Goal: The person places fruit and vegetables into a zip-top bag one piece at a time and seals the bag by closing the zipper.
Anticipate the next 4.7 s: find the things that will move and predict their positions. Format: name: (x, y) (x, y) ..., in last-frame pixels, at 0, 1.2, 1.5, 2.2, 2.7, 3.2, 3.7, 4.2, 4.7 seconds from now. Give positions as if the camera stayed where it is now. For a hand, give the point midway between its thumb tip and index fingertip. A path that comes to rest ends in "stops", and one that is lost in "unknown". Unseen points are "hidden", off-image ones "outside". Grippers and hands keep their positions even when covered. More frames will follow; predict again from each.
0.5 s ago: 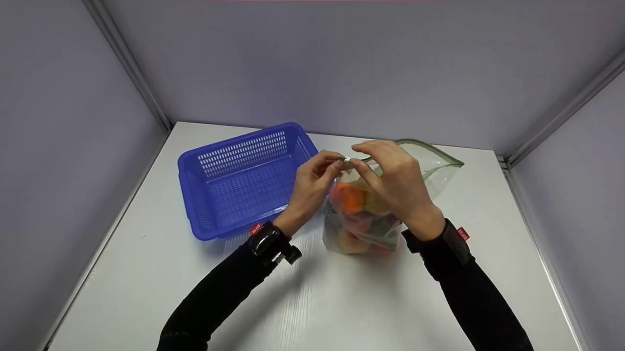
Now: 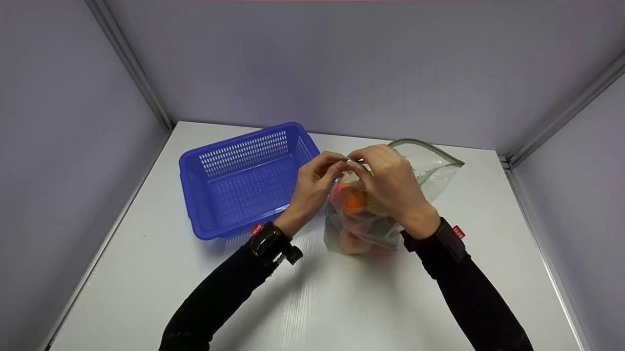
left hand: (344, 163) (337, 160) (337, 160) (334, 159) (332, 159) (330, 161) stops
right hand: (349, 161) (363, 165) (366, 166) (377, 167) (385, 166) (388, 167) (389, 170) (402, 172) (407, 172)

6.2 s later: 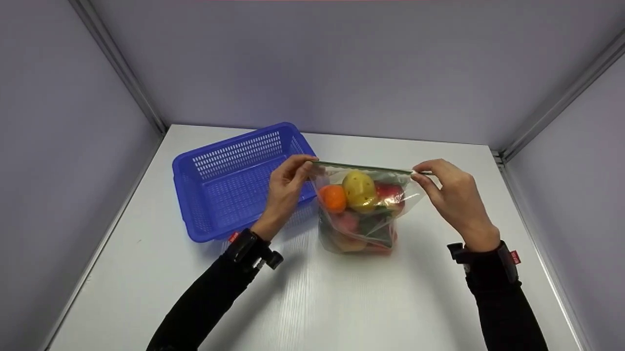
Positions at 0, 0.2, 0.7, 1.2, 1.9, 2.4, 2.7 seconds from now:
right hand: (414, 175) (416, 174) (417, 174) (422, 174) (431, 175) (436, 176) (436, 177)

